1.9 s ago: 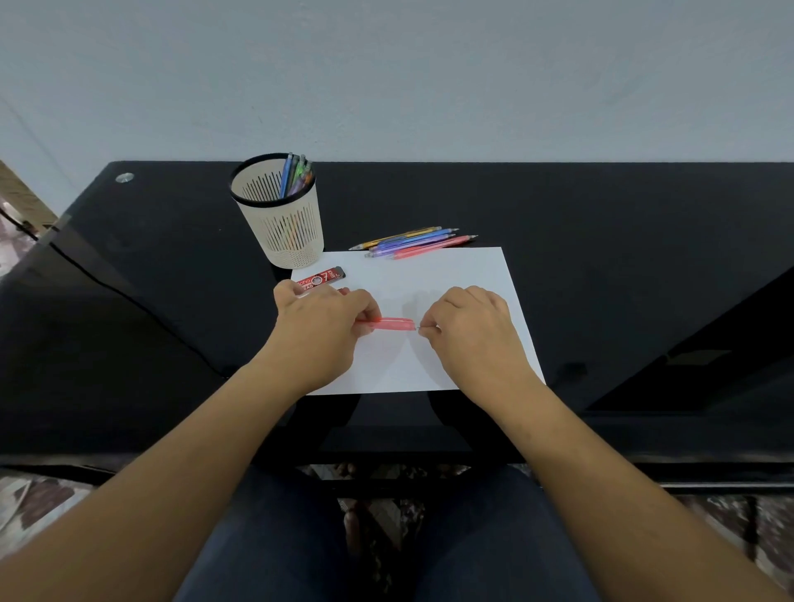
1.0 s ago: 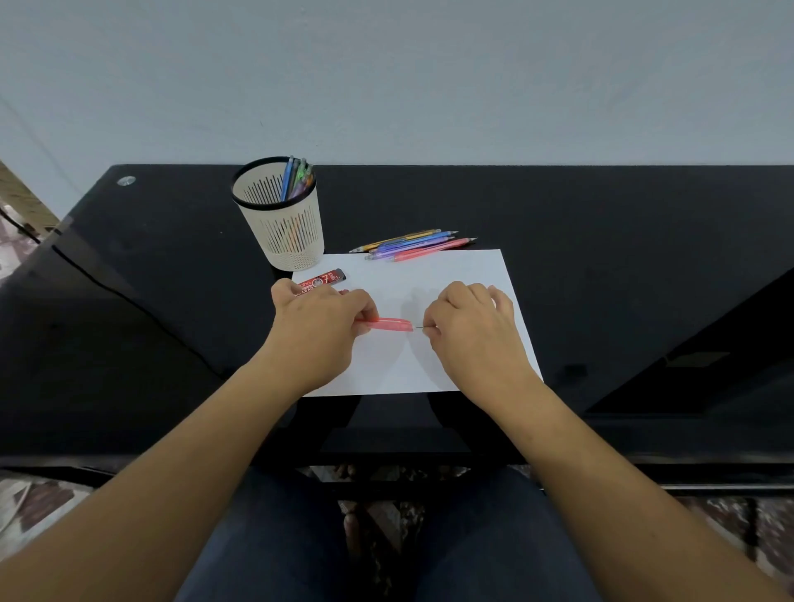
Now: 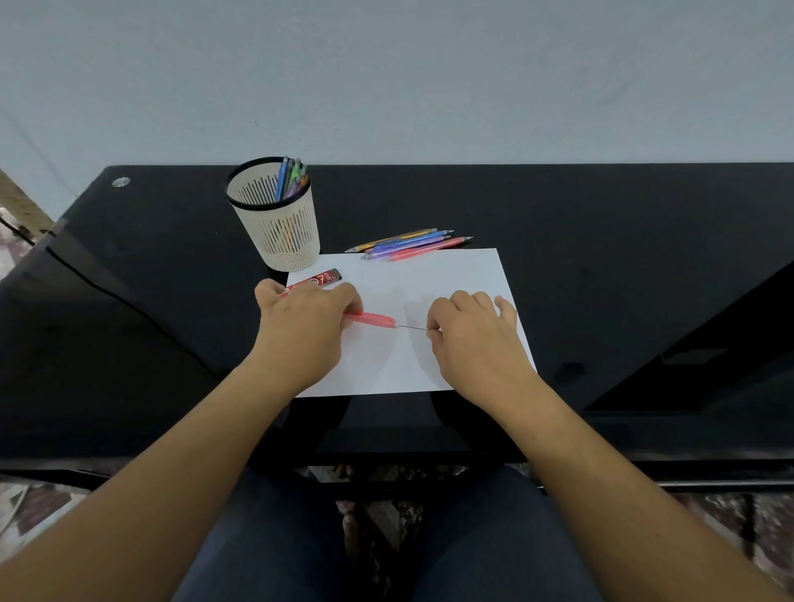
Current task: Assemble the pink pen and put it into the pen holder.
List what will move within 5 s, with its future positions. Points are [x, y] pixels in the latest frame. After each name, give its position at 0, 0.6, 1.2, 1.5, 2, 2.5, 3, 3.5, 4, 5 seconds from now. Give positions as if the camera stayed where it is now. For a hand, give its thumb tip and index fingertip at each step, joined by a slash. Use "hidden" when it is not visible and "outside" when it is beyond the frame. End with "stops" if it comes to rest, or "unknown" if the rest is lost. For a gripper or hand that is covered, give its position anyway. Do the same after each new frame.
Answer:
left hand: [340, 308]/[356, 301] [337, 315]/[352, 307] [349, 315]/[358, 310] [349, 315]/[359, 309] [348, 316]/[360, 309] [327, 306]/[342, 299] [329, 306]/[345, 297] [351, 315]/[361, 311] [359, 318]/[366, 311] [352, 313]/[360, 309]
right hand: [438, 324]/[432, 316] [441, 317]/[439, 306] [435, 318]/[431, 314] [435, 317]/[429, 313] [429, 315]/[423, 310] [440, 312]/[433, 307] [438, 314]/[430, 308] [427, 317]/[418, 317] [420, 319]/[419, 319] [421, 325]/[416, 315]

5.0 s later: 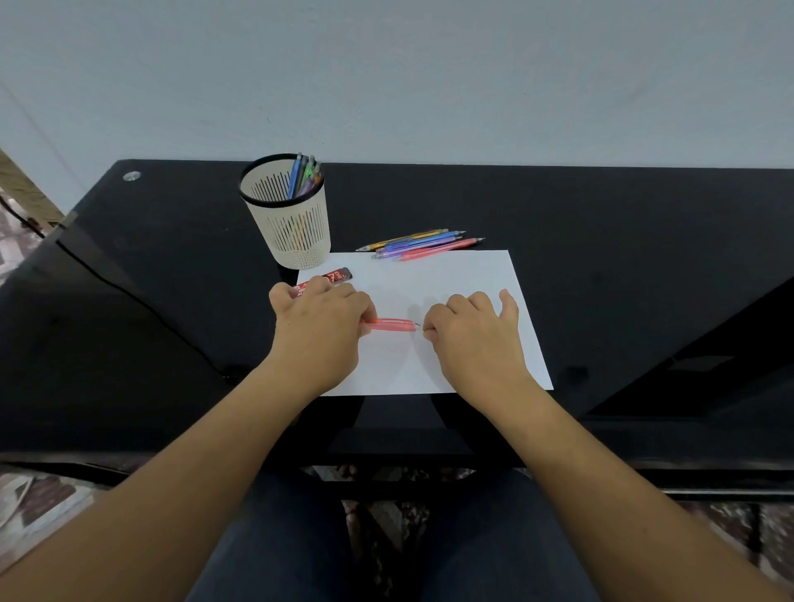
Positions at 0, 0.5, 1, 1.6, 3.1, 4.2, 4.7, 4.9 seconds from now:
pink mechanical pencil: [385, 324] [377, 320] [376, 320] [378, 324] [412, 334] [410, 332] stops
left hand: [363, 313]/[372, 308] [353, 310]/[364, 306] [354, 312]/[362, 305] [357, 315]/[365, 309] [395, 325]/[403, 319] [394, 324]/[401, 317] [388, 323]/[398, 315] [387, 323]/[396, 316]
right hand: [432, 326]/[427, 316] [419, 316]/[413, 313] [417, 317]/[417, 313] [425, 324]/[417, 323] [478, 329]/[466, 327] [462, 323]/[447, 318] stops

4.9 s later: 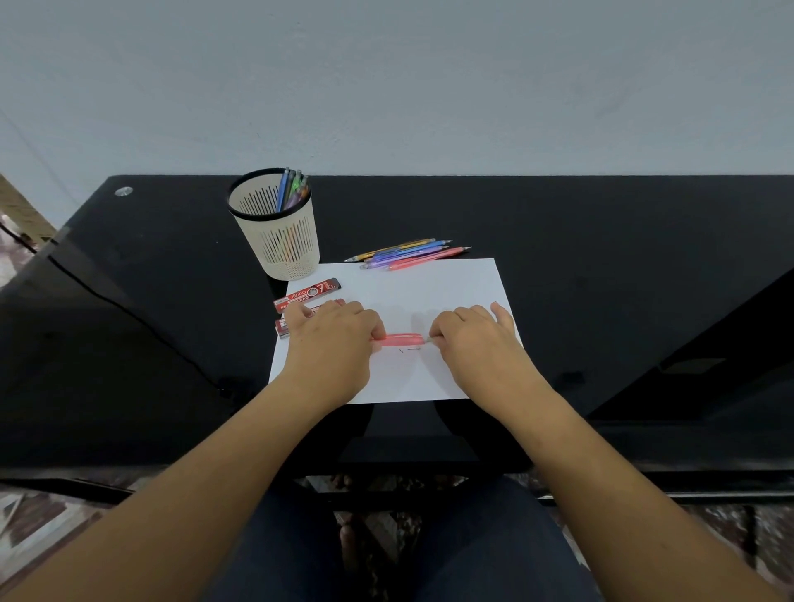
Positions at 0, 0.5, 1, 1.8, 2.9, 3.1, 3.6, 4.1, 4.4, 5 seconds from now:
pink mechanical pencil: [392, 340] [392, 340] [391, 340] [396, 342] [407, 322] [410, 319] [409, 315] [424, 309] [433, 305] [441, 296]
left hand: [374, 332]/[383, 325] [369, 334]/[382, 329] [366, 338]/[381, 328] [375, 333]/[387, 328] [370, 320]/[369, 320] [368, 321]/[370, 320] [359, 318]/[362, 316] [376, 329]/[377, 329] [377, 339]/[368, 309] [358, 340]/[356, 312]
right hand: [446, 332]/[431, 325] [442, 333]/[428, 327] [449, 334]/[433, 330] [445, 336]/[426, 320] [444, 313]/[435, 291] [445, 310]/[440, 282] [444, 308]/[437, 287] [439, 283]/[464, 253] [450, 279]/[479, 251] [465, 268]/[490, 247]

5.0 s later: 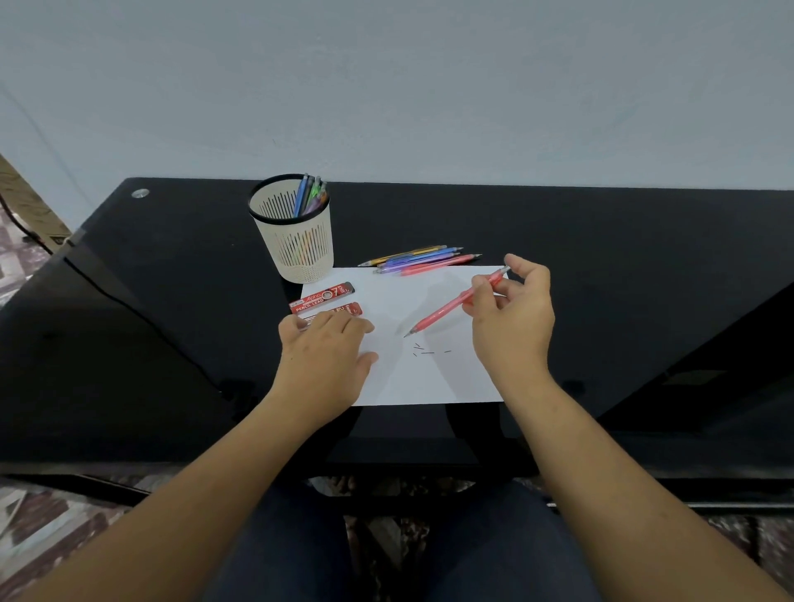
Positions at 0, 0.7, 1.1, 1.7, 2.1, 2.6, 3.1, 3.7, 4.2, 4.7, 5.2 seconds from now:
pink mechanical pencil: [457, 302] [467, 296] [462, 275] [441, 284] [440, 284] [445, 282] [448, 229] [353, 179] [300, 208] [316, 205] [316, 205]
left hand: [373, 343]/[371, 315] [372, 344]/[371, 328] [373, 345]/[372, 328] [374, 345]/[371, 329] [374, 345]/[371, 328] [374, 343]/[371, 327] [348, 324]/[344, 304] [269, 259]/[262, 231] [258, 245]/[248, 220] [326, 286]/[319, 261] [404, 343]/[407, 331]
right hand: [481, 275]/[505, 254] [490, 266]/[509, 243] [452, 268]/[464, 227] [429, 256]/[452, 207] [433, 239]/[457, 207] [442, 234]/[464, 208] [455, 233]/[457, 231] [374, 170]/[367, 160] [316, 178]/[294, 171] [391, 236]/[381, 224] [457, 326]/[447, 313]

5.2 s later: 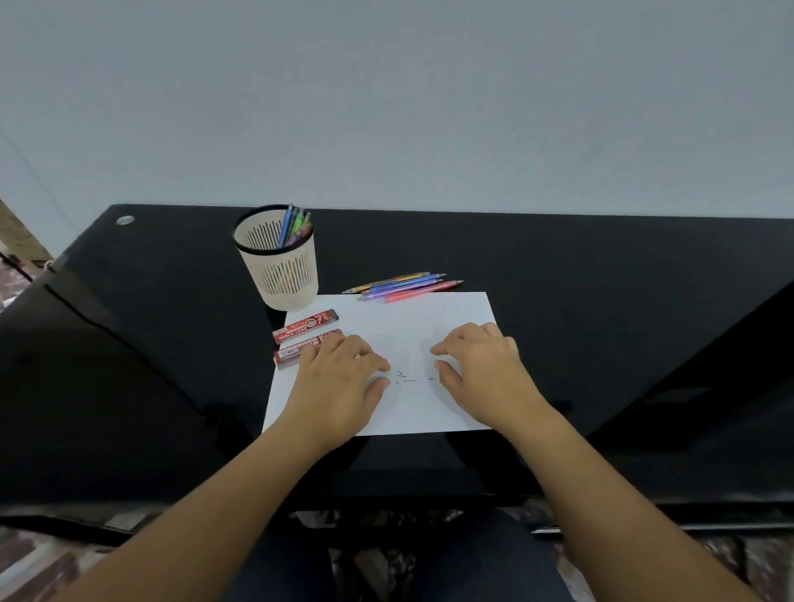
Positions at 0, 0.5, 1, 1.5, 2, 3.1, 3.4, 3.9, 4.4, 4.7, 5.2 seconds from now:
pink mechanical pencil: [422, 290] [422, 290] [422, 290] [422, 290] [420, 294] [449, 324] [449, 332] [401, 347] [386, 349] stops
left hand: [386, 371]/[389, 359] [393, 396]/[405, 386] [368, 354]/[369, 324] [373, 311]/[371, 282] [367, 309]/[365, 279] [367, 347]/[361, 310] [360, 351]/[353, 314] [357, 350]/[352, 317] [342, 354]/[346, 344] [367, 364]/[368, 348] [354, 357]/[359, 350]
right hand: [439, 354]/[429, 340] [431, 405]/[420, 398] [412, 384]/[398, 368] [442, 290]/[439, 269] [444, 285]/[443, 276] [437, 329]/[433, 314] [425, 333]/[407, 311] [425, 350]/[393, 330] [417, 347]/[408, 337] [397, 353]/[391, 344] [407, 353]/[402, 344]

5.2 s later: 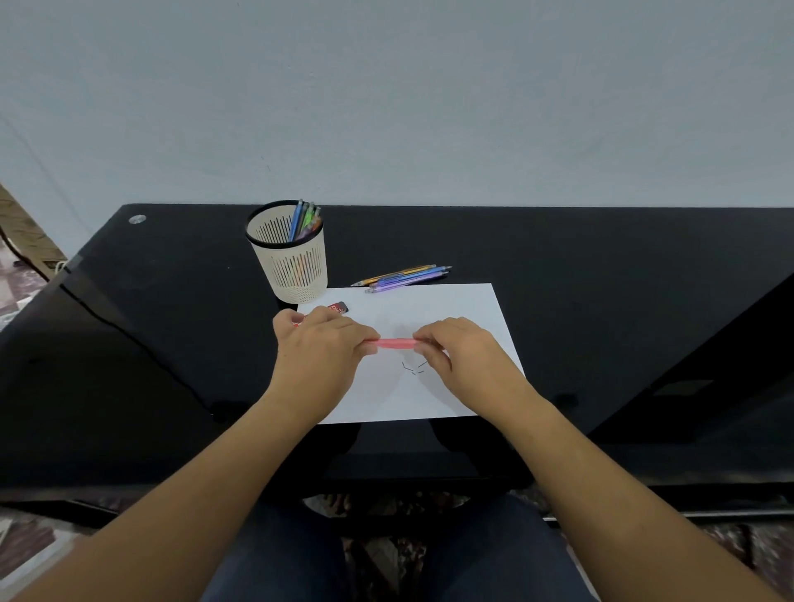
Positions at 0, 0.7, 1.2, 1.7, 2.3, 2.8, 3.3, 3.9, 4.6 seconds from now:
pink mechanical pencil: [393, 343] [385, 336] [381, 337] [391, 347] [410, 368] [404, 368] [396, 377] [388, 380] [388, 380]
red lead refill case: hidden hidden hidden hidden [305, 344] [305, 344] [314, 338] [325, 332] [384, 334]
left hand: [365, 346]/[370, 339] [367, 331]/[370, 322] [363, 332]/[368, 323] [372, 340]/[374, 332] [400, 364]/[407, 352] [394, 358]/[397, 348] [381, 352]/[380, 334] [324, 332]/[316, 312] [375, 337]/[379, 318]
right hand: [417, 341]/[412, 333] [458, 344]/[434, 329] [441, 349]/[435, 334] [421, 341]/[419, 340] [429, 365]/[425, 358] [430, 360]/[424, 353] [425, 358]/[420, 343] [372, 336]/[367, 319] [403, 339]/[399, 317]

